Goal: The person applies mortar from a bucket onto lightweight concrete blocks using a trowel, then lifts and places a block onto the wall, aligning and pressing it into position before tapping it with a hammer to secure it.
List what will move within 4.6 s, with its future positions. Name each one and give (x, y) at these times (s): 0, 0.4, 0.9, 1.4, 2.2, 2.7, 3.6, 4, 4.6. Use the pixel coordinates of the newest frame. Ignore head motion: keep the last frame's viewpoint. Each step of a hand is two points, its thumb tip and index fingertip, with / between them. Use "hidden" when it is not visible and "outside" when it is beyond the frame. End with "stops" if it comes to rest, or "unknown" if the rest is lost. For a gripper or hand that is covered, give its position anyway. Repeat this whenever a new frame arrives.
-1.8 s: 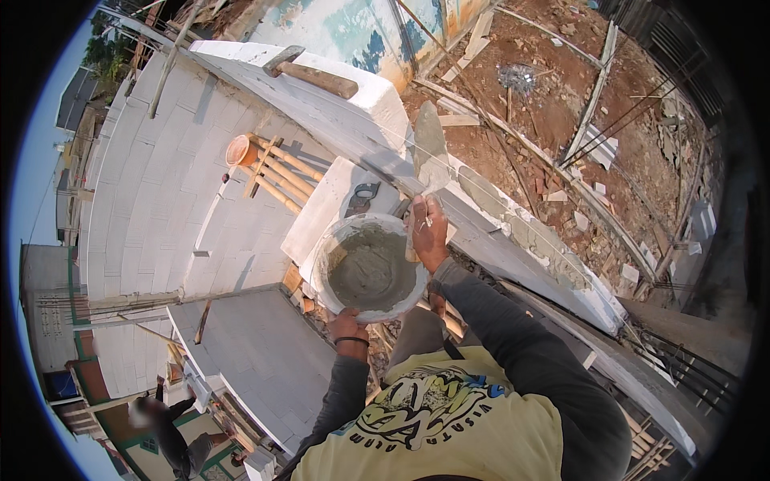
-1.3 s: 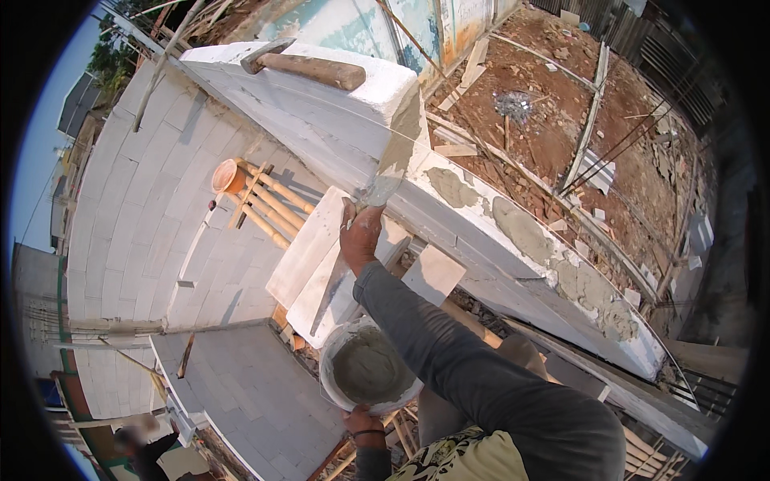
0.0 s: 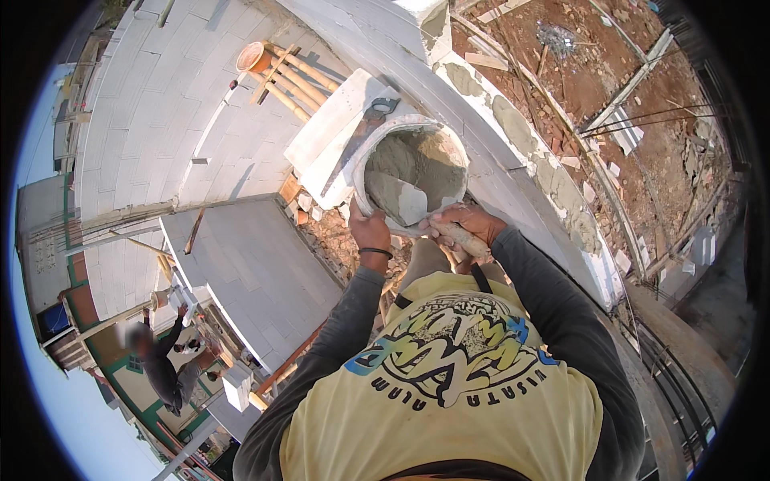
white mortar bucket: (411, 174) (387, 168) (359, 219) (355, 219) (359, 210) (411, 169) (422, 158) (407, 168) (420, 163)
wooden-handled trowel: (420, 216) (440, 167) (398, 100) (425, 127) (409, 188) (428, 182) (503, 140) (530, 27) outside
left hand: (380, 211)/(364, 186) (367, 208)/(351, 186) (350, 252)/(336, 238) (335, 255)/(321, 238) (337, 251)/(323, 234) (384, 210)/(363, 184) (391, 196)/(376, 173) (386, 206)/(368, 185) (398, 201)/(383, 182)
right hand: (437, 218)/(426, 226) (443, 181)/(433, 179) (369, 103)/(389, 106) (441, 131)/(422, 135) (427, 193)/(425, 202) (438, 211)/(439, 207) (526, 186)/(532, 167) (543, 19)/(559, 15) outside

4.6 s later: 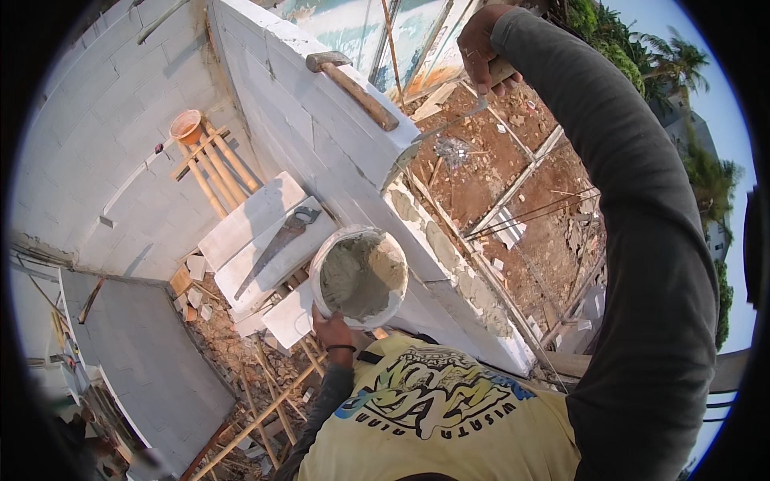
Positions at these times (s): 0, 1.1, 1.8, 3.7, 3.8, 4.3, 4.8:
white mortar bucket: (360, 277) (306, 291) (341, 295) (249, 204) (248, 215) hidden hidden
wooden-handled trowel: (469, 112) (318, 218) (375, 236) (265, 206) (265, 206) hidden hidden
white lightweight concrete block: (292, 316) (292, 316) (292, 316) (292, 316) (292, 316) (314, 290) (319, 298)
left hand: (339, 311)/(324, 293) (270, 334)/(251, 315) (299, 338)/(280, 320) (254, 233)/(245, 228) (245, 229)/(243, 229) (273, 328)/(271, 335) (281, 344)/(282, 343)
right hand: (491, 92)/(494, 89) (354, 226)/(342, 229) (403, 247)/(392, 253) (376, 325)/(375, 325) (373, 321)/(372, 321) (346, 261)/(348, 253) (378, 268)/(378, 272)

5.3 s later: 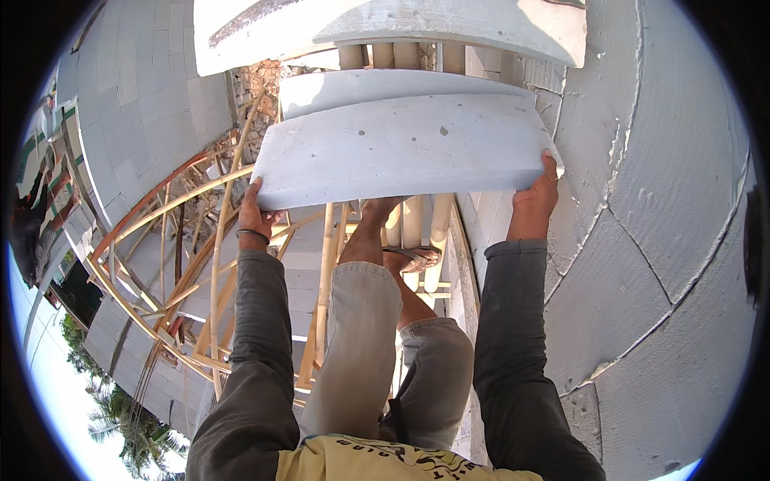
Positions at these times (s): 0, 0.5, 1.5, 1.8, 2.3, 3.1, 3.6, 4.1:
white lightweight concrete block: (407, 150) (396, 130) (392, 175) (336, 201) (340, 199) (307, 176) (248, 386) (325, 347)
left hand: (259, 176)/(269, 178) (249, 131)/(257, 150) (264, 184)/(270, 178) (230, 325)/(177, 281) (211, 298)/(138, 235) (167, 236)/(106, 146) unknown
right hand: (546, 146)/(542, 142) (487, 153)/(488, 94) (526, 193)/(512, 178) (492, 157)/(471, 137) (482, 162)/(511, 141) (461, 182)/(485, 127) unknown

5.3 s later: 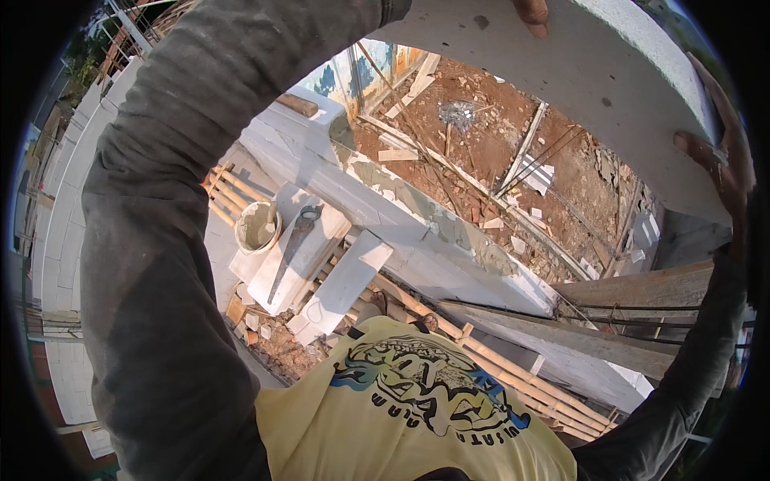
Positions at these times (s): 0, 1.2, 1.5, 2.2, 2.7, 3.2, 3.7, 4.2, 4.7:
white lightweight concrete block: (596, 84) (455, 177) (452, 174) (443, 175) (441, 177) (441, 178) (442, 180) (445, 185) (445, 193)
left hand: (533, 49)/(575, 11) (442, 196)/(481, 159) (438, 195)/(478, 160) (434, 193)/(472, 160) (433, 194)/(473, 162) (432, 195)/(472, 162) (433, 198)/(472, 164) (429, 198)/(463, 163) (409, 180)/(442, 145)
right hand: (688, 147)/(695, 75) (527, 249)/(547, 202) (524, 248)/(545, 205) (513, 249)/(541, 203) (512, 251)/(538, 207) (511, 250)/(535, 205) (512, 254)/(534, 208) (506, 250)/(528, 203) (509, 255)/(530, 209)

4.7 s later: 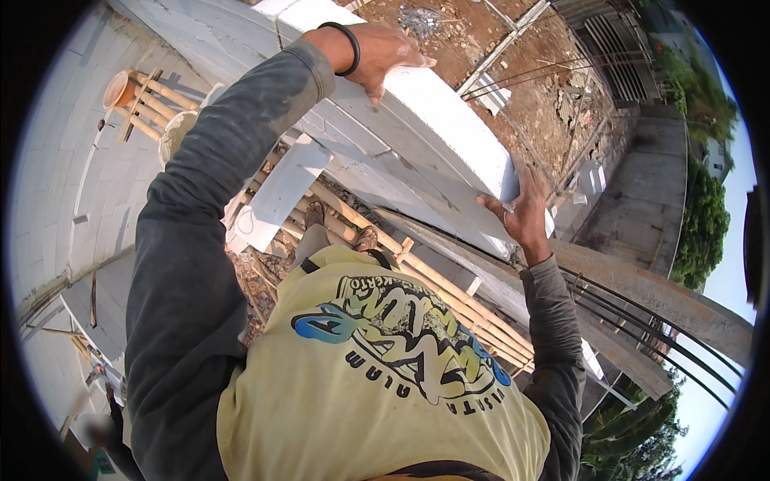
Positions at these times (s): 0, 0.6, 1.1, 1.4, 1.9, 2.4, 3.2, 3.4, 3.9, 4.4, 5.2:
white lightweight concrete block: (415, 118) (412, 116) (414, 119) (463, 161) (459, 166) (448, 156) (426, 134) (420, 123) (432, 131) (433, 140) (396, 94)
left hand: (369, 96)/(421, 59) (366, 96)/(420, 59) (399, 84)/(371, 33) (385, 74)/(365, 23) (365, 48)/(352, 8) unknown
right hand: (480, 204)/(514, 159) (473, 199)/(509, 155) (460, 192)/(499, 148) (586, 290)/(582, 269) (477, 248)/(489, 239) (471, 227)/(497, 205) (483, 232)/(489, 227) (487, 232)/(496, 226) (488, 233)/(499, 222) (477, 236)/(486, 225) (480, 203)/(470, 183)

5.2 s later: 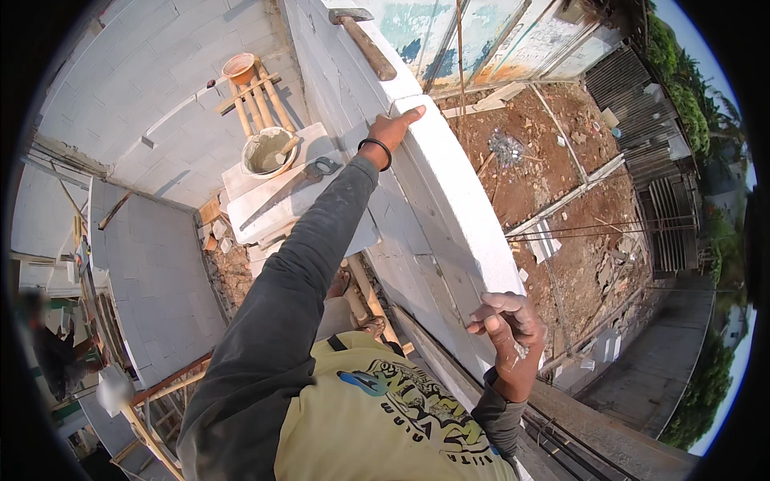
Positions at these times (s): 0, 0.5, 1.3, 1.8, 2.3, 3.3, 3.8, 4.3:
white lightweight concrete block: (463, 210) (477, 239) (470, 231) (468, 235) (466, 232) (467, 235) (488, 264) (477, 236)
wooden-handled hammer: (365, 43) (420, 93) (514, 211) (506, 227) (515, 248) (516, 247) (548, 297) (522, 260)
left hand: (423, 110)/(394, 119) (449, 127)/(408, 131) (479, 247)/(427, 232) (483, 247)/(434, 231) (486, 246)/(436, 229) (492, 249)/(441, 230) (492, 252)/(452, 234) (493, 248)/(435, 229)
right hand: (489, 315)/(487, 298) (394, 56)/(394, 51) (512, 219)/(511, 226) (497, 232)/(488, 235) (498, 241)/(489, 239) (497, 233)/(489, 231) (541, 287)/(542, 292) (511, 239)/(502, 241)

